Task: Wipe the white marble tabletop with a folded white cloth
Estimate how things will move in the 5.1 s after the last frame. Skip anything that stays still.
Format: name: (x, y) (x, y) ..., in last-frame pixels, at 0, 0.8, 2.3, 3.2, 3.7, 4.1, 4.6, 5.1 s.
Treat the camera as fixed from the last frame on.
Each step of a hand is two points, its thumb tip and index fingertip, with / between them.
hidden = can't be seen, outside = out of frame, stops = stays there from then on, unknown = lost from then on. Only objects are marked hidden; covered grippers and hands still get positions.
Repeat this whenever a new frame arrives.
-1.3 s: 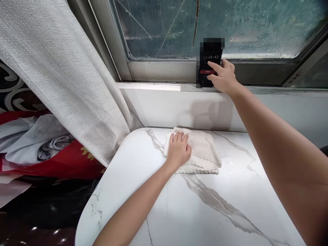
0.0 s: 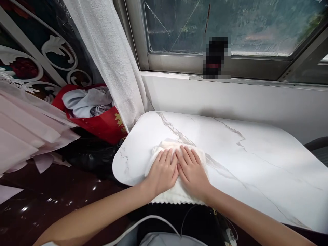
folded white cloth: (177, 172) (168, 125) (149, 141) (155, 160) (169, 130) (176, 121) (177, 119) (179, 123)
left hand: (176, 166)/(176, 154) (165, 119)/(169, 114) (146, 134)/(150, 128) (151, 151)/(153, 141) (167, 122)/(169, 118) (174, 114)/(175, 112) (175, 112)/(177, 111) (177, 117)/(179, 114)
right hand: (178, 164)/(175, 150) (169, 120)/(169, 114) (148, 136)/(151, 127) (153, 155)/(154, 142) (169, 125)/(169, 118) (176, 116)/(175, 111) (178, 114)/(177, 110) (180, 119)/(179, 113)

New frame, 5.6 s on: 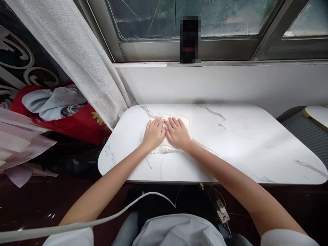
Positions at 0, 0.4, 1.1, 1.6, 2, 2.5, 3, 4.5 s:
folded white cloth: (167, 135) (172, 159) (184, 136) (186, 115) (190, 111) (192, 111) (197, 120) (223, 155)
left hand: (163, 127)/(164, 121) (170, 151)/(170, 140) (179, 128)/(180, 121) (184, 108)/(185, 105) (187, 104)/(188, 102) (190, 104)/(190, 101) (194, 113)/(195, 109) (222, 147)/(218, 135)
right hand: (166, 130)/(165, 121) (173, 156)/(170, 142) (183, 131)/(180, 122) (187, 111)/(185, 105) (191, 107)/(187, 102) (193, 107)/(190, 102) (198, 116)/(195, 110) (222, 150)/(217, 134)

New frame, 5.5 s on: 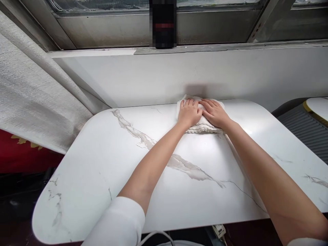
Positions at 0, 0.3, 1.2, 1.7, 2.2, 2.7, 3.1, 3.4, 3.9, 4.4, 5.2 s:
folded white cloth: (202, 115) (204, 113) (211, 131) (230, 170) (255, 187) (245, 157) (237, 128) (235, 120) (236, 114) (238, 112) (254, 131)
left hand: (199, 107)/(199, 104) (202, 105)/(200, 102) (212, 122)/(207, 114) (231, 163)/(223, 144) (257, 179)/(244, 154) (248, 148)/(239, 133) (238, 120)/(237, 113) (236, 112)/(236, 106) (241, 104)/(237, 100) (247, 104)/(240, 100) (256, 125)/(250, 115)
right hand: (202, 109)/(197, 102) (204, 107)/(199, 100) (213, 124)/(207, 115) (232, 166)/(223, 146) (258, 181)/(245, 158) (250, 148)/(238, 134) (240, 120)/(233, 113) (238, 112)/(232, 107) (239, 105)/(234, 100) (241, 104)/(236, 98) (258, 124)/(251, 114)

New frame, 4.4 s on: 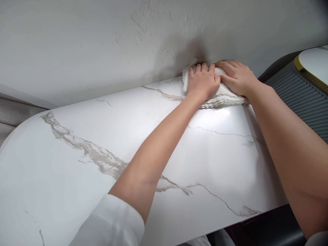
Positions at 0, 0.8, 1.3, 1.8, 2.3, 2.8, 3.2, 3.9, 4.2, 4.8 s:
folded white cloth: (215, 87) (231, 110) (265, 168) (285, 177) (267, 135) (237, 100) (230, 91) (229, 83) (229, 83) (250, 103)
left hand: (224, 73)/(217, 68) (233, 102)/(227, 89) (273, 159)/(258, 133) (299, 170)/(278, 140) (276, 126)/(262, 108) (239, 90)/(234, 81) (231, 81)/(228, 73) (230, 70)/(232, 67) (230, 70)/(231, 67) (253, 95)/(243, 85)
right hand: (217, 75)/(211, 67) (236, 101)/(229, 88) (273, 159)/(260, 133) (295, 166)/(280, 139) (272, 123)/(262, 106) (241, 88)/(235, 77) (233, 78)/(229, 68) (230, 70)/(229, 62) (231, 69)/(230, 61) (252, 93)/(252, 79)

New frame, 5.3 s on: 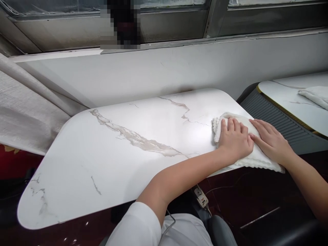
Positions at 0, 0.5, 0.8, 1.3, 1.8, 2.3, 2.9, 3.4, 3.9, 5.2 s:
folded white cloth: (247, 143) (236, 151) (224, 141) (204, 116) (194, 102) (193, 101) (193, 113) (204, 143) (194, 166) (164, 111)
left hand: (249, 135)/(240, 123) (239, 145)/(231, 130) (224, 134)/(218, 123) (200, 104)/(200, 103) (190, 92)/(192, 91) (190, 92)/(191, 91) (189, 104)/(187, 100) (202, 134)/(198, 124) (194, 158)/(189, 142) (158, 103)/(160, 99)
right hand: (250, 135)/(247, 117) (239, 142)/(236, 126) (224, 131)/(222, 119) (204, 106)/(202, 99) (195, 94)/(195, 88) (193, 92)/(194, 88) (192, 104)/(191, 98) (205, 135)/(205, 122) (195, 157)/(196, 139) (163, 103)/(165, 96)

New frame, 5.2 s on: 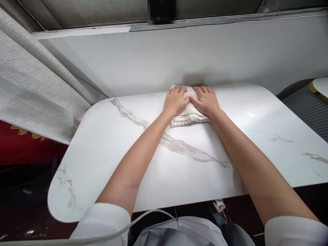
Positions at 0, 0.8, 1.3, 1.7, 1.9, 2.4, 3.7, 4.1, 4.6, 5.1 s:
folded white cloth: (189, 107) (186, 101) (181, 106) (181, 121) (184, 130) (182, 163) (157, 131) (156, 112) (153, 105) (146, 105)
left hand: (186, 96)/(187, 92) (183, 90)/(184, 87) (177, 97)/(177, 92) (177, 111)/(177, 105) (178, 121)/(178, 112) (178, 151)/(177, 138) (149, 123)/(150, 114) (150, 105)/(152, 99) (147, 96)/(149, 91) (139, 97)/(142, 93)
right hand: (190, 97)/(192, 89) (188, 89)/(189, 84) (181, 97)/(183, 89) (182, 112)/(184, 102) (184, 121)/(185, 109) (183, 153)/(188, 133) (154, 122)/(155, 111) (155, 104)/(158, 96) (151, 95)/(154, 89) (144, 96)/(148, 90)

